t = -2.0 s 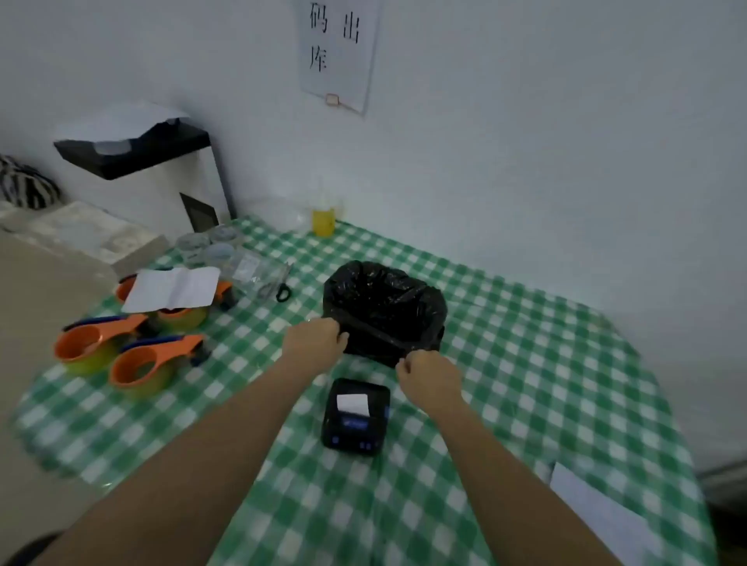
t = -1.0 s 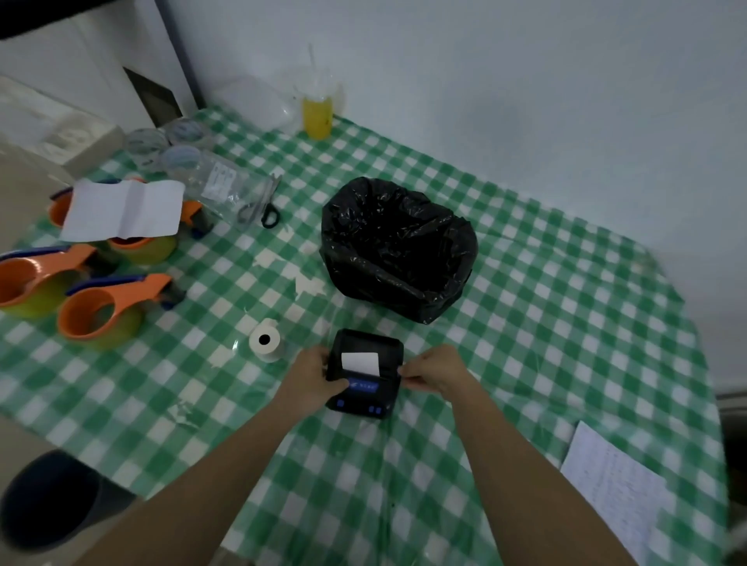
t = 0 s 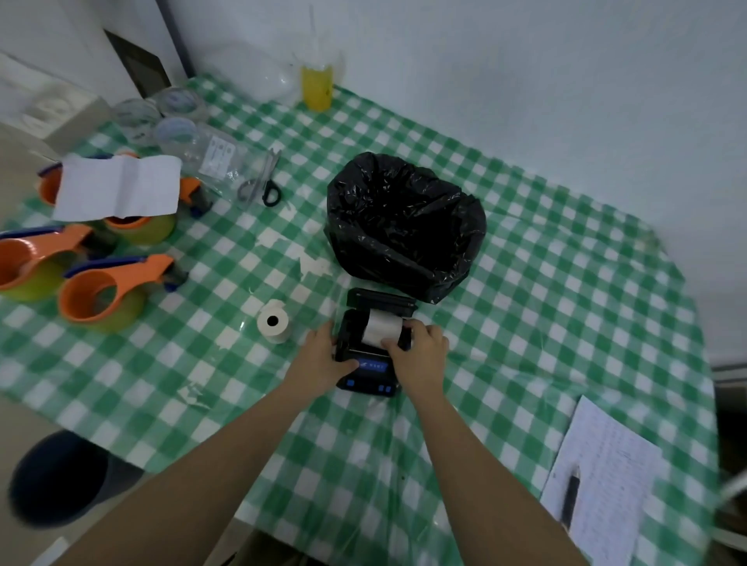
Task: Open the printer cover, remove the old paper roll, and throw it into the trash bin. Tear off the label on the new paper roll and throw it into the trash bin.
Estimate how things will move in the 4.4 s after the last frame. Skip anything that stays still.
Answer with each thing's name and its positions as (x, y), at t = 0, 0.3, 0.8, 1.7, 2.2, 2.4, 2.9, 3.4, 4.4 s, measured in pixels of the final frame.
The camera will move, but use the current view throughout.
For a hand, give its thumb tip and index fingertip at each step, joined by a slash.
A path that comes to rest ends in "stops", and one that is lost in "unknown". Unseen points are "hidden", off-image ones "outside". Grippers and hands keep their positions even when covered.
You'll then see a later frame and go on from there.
small used paper roll: (383, 328) (371, 327) (437, 180) (380, 216) stops
full white paper roll: (273, 322) (273, 322) (273, 322) (316, 305) (375, 307) (384, 308) (396, 307) (400, 309) (383, 326)
red-bordered sticker label: hidden hidden hidden hidden hidden hidden (405, 300) (410, 319) (392, 329)
left hand: (358, 363)/(331, 321) (354, 354)/(332, 315) (350, 280)/(348, 262) (318, 316)/(320, 287) (353, 275)/(366, 269) (370, 266)/(380, 291) (380, 265)/(391, 285) (402, 288)/(386, 282) (387, 286)/(372, 307)
right hand: (384, 339)/(402, 325) (388, 340)/(388, 340) (446, 193)/(440, 196) (366, 301)/(355, 289) (389, 305)/(387, 284) (387, 312)/(390, 284) (406, 299)/(403, 277) (416, 289)/(407, 287) (404, 301)/(396, 306)

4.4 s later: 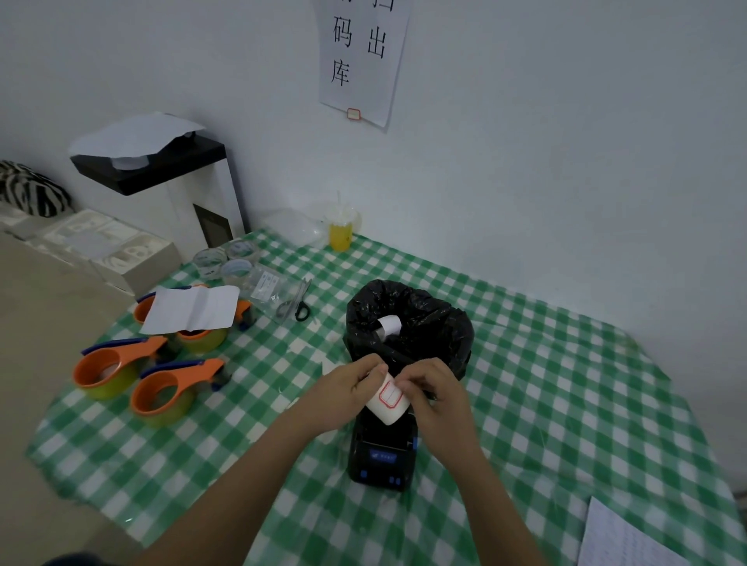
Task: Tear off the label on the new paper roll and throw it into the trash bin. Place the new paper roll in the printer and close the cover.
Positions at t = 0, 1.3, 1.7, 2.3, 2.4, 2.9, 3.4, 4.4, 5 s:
full white paper roll: (386, 398) (388, 383) (389, 382) (376, 371) (377, 369) (369, 358) (380, 359) (393, 426) (391, 425)
red-bordered sticker label: (391, 394) (389, 376) (390, 377) (417, 339) (422, 330) (426, 335) (421, 360) stops
left hand: (388, 368)/(379, 388) (381, 352)/(370, 376) (380, 349)/(367, 375) (367, 342)/(361, 367) (369, 340)/(362, 363) (363, 335)/(355, 355) (376, 338)/(366, 359) (390, 421)/(390, 390) (386, 441)/(391, 412)
right hand: (402, 382)/(396, 384) (407, 370)/(401, 373) (412, 369)/(404, 375) (438, 345)/(428, 339) (440, 340)/(432, 330) (422, 333)/(435, 337) (434, 315)/(428, 309) (402, 431)/(398, 422) (389, 449)/(396, 410)

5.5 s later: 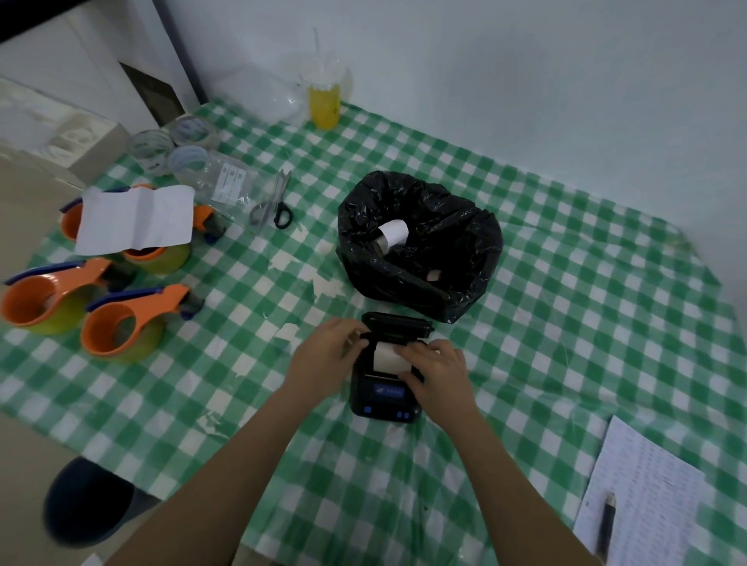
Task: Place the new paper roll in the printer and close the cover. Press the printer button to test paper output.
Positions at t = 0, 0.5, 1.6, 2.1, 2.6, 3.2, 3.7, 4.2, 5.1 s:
full white paper roll: (391, 358) (394, 357) (396, 378) stops
left hand: (363, 339)/(366, 325) (376, 324)/(382, 307) (372, 399)/(378, 348) (371, 400)/(376, 348) (364, 407)/(350, 353) stops
right hand: (405, 381)/(397, 352) (404, 365)/(402, 363) (419, 383)/(402, 354) (418, 379)/(403, 354) (429, 413)/(427, 379) (430, 422)/(424, 380) stops

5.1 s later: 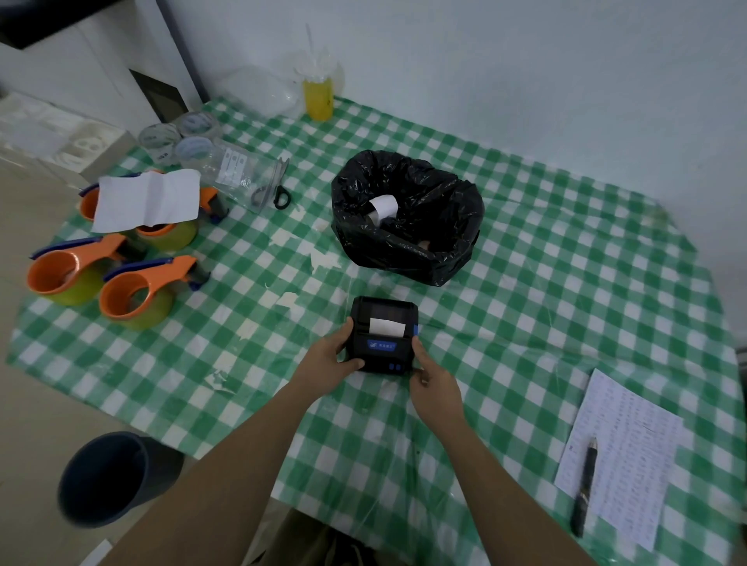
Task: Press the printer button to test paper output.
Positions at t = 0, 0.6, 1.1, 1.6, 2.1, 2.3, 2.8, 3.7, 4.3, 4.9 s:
left hand: (359, 363)/(347, 317) (359, 364)/(348, 318) (359, 364)/(347, 317) (359, 365)/(347, 318) (356, 366)/(346, 319) (353, 360)/(346, 322) (351, 360)/(349, 326) (344, 349)/(347, 327) (332, 335)/(334, 336) (325, 307)/(328, 308)
right hand: (420, 374)/(415, 334) (418, 377)/(420, 346) (413, 374)/(419, 350) (412, 374)/(415, 349) (408, 422)/(402, 373) (412, 407)/(402, 360) (412, 400)/(402, 355) (406, 383)/(403, 350) (410, 364)/(413, 372) (413, 351)/(416, 362)

